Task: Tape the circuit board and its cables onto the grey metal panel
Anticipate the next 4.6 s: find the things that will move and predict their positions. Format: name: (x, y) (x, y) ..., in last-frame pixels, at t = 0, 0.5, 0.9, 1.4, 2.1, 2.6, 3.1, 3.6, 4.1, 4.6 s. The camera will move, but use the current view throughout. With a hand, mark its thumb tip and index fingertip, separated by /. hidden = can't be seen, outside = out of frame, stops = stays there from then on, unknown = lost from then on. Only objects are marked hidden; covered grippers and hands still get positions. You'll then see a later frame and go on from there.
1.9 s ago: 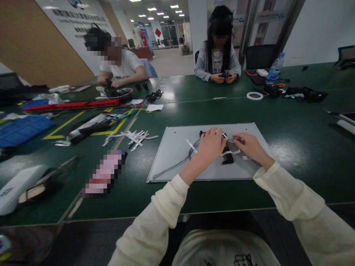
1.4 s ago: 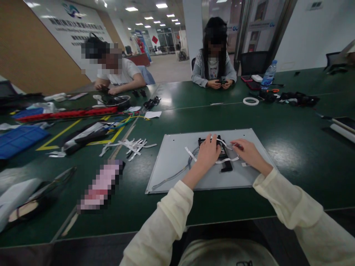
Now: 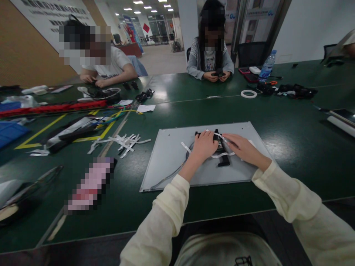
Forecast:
left hand: (215, 140)/(215, 134) (216, 141)/(215, 134) (216, 140)/(216, 134) (221, 142)/(217, 136) (213, 135)/(213, 139) (213, 139)/(214, 143) (226, 149)/(227, 151) (222, 153)/(219, 160) (220, 153)/(219, 158) (220, 156)/(215, 158)
right hand: (229, 144)/(221, 136) (227, 157)/(221, 141) (230, 159)/(223, 145) (230, 158)/(223, 146) (233, 150)/(229, 148) (229, 154)/(228, 154) (231, 150)/(230, 152) (230, 153)/(229, 151) (229, 152)/(228, 151) (229, 154)/(226, 149)

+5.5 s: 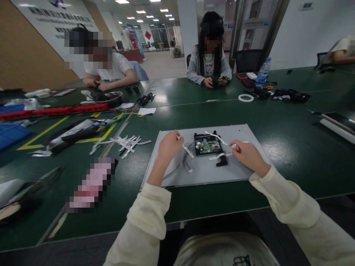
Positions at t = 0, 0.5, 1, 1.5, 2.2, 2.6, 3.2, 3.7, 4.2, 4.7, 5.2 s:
left hand: (182, 139)/(181, 138) (181, 145)/(183, 144) (180, 145)/(183, 143) (185, 143)/(183, 141) (183, 144)/(182, 142) (183, 149)/(185, 144) (189, 152)/(188, 144) (192, 155)/(189, 143) (192, 150)/(190, 147) (188, 152)/(187, 148) (182, 146)/(181, 147)
right hand: (235, 150)/(230, 147) (234, 150)/(229, 148) (233, 149)/(229, 147) (233, 147)/(230, 146) (234, 147)/(230, 145) (234, 148)/(231, 147) (234, 148)/(230, 147) (234, 149)/(230, 147) (233, 148)/(230, 147) (233, 149)/(230, 147) (226, 156)/(221, 148)

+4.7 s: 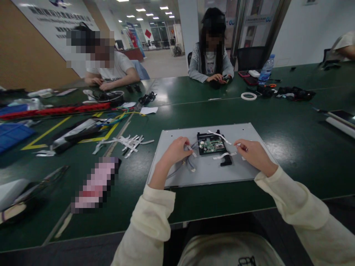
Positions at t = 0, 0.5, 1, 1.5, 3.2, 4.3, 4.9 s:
grey metal panel: (209, 154) (209, 154) (211, 153) (224, 145) (279, 133) stops
circuit board in black bracket with cables: (211, 144) (211, 144) (211, 144) (219, 136) (273, 123) hidden (274, 119)
white tape strip: (192, 151) (192, 150) (190, 149) (198, 137) (263, 115) hidden hidden
white tape strip: (220, 135) (220, 135) (220, 135) (228, 130) (282, 119) hidden (293, 119)
white tape strip: (225, 154) (225, 154) (225, 154) (225, 154) (225, 154) hidden (271, 128)
left hand: (191, 151)/(190, 147) (185, 145)/(185, 146) (181, 141)/(182, 142) (179, 138)/(181, 139) (186, 144)/(188, 147) stops
right hand: (237, 148)/(234, 146) (230, 156)/(226, 147) (224, 188)/(211, 168) (222, 171)/(217, 153) (272, 124)/(284, 120) unknown

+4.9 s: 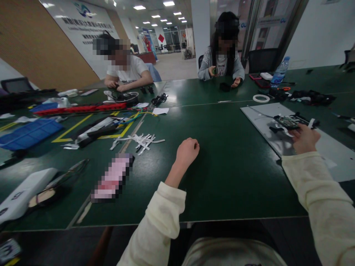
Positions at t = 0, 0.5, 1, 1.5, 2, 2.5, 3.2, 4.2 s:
circuit board in black bracket with cables: (288, 123) (262, 118) (222, 144) (222, 145) stops
white tape strip: hidden (242, 111) (199, 145) (200, 144) (202, 147) (205, 149) (195, 152) (201, 157)
white tape strip: (311, 123) (275, 110) (230, 131) (230, 133) (230, 135) (230, 139) (230, 139) (232, 141)
white tape strip: (286, 132) (272, 143) (233, 159) stops
left hand: (198, 145)/(199, 148) (196, 143)/(198, 145) (197, 136)/(196, 133) (200, 137)/(198, 136) (199, 135)/(198, 134) (202, 137)/(201, 135) (201, 143)/(203, 131) (218, 156)/(216, 142)
right hand: (299, 127)/(306, 126) (272, 121)/(274, 119) (231, 143)/(228, 139) (230, 144)/(228, 141) (231, 142)/(232, 137) (232, 138)/(229, 132) (197, 154)/(199, 159) (258, 129)/(265, 126)

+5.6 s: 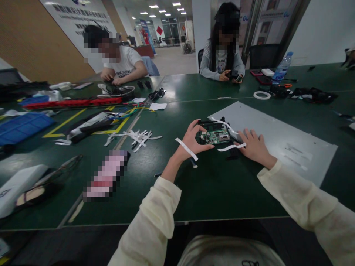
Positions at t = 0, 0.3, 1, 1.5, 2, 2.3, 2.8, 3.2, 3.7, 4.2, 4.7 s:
grey metal panel: (269, 143) (256, 148) (226, 160) (228, 163) (226, 161) (226, 161) (226, 161) (220, 156) (217, 151) stops
circuit board in black bracket with cables: (215, 134) (214, 135) (211, 137) (213, 143) (213, 144) (213, 145) (212, 144) (212, 143) (212, 141) (212, 141) (215, 143)
white tape strip: (186, 149) (185, 148) (185, 150) (189, 152) (191, 154) (191, 155) (191, 155) (189, 153) (189, 153) (189, 153) (191, 154)
white tape strip: (224, 123) (223, 124) (220, 128) (222, 136) (222, 136) (223, 136) (223, 137) (223, 136) stops
white tape strip: (232, 146) (230, 145) (225, 146) (226, 153) (223, 154) (225, 154) (224, 153) (225, 152) stops
left hand: (213, 148)/(206, 134) (211, 146)/(205, 133) (209, 148)/(203, 136) (212, 154)/(206, 141) stops
right hand: (236, 144)/(239, 133) (227, 159)/(226, 142) (215, 199)/(205, 173) (215, 194)/(204, 180) (223, 169)/(216, 166) (236, 142)/(234, 140) (237, 141)/(237, 136) (237, 139)/(236, 130) (233, 134)/(230, 130) (227, 137)/(228, 139) (230, 137)/(231, 140)

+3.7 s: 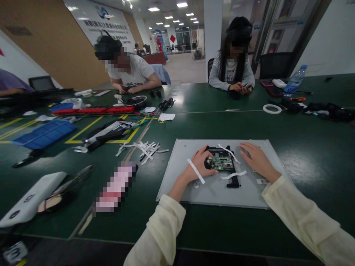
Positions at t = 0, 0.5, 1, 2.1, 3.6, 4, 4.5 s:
white tape strip: (230, 152) (229, 149) (231, 151) (248, 139) (226, 163) (227, 160) (244, 144)
left hand: (217, 173)/(213, 158) (218, 174)/(215, 158) (219, 174)/(216, 159) (218, 174)/(215, 159) (217, 160)/(214, 162) (217, 160)/(214, 162) (215, 158)/(215, 160)
right hand: (242, 153)/(239, 147) (235, 156)/(237, 157) (239, 156)/(239, 159) (257, 145)/(257, 147) (237, 165)/(238, 168) (238, 161)/(238, 162) (251, 150)/(250, 147)

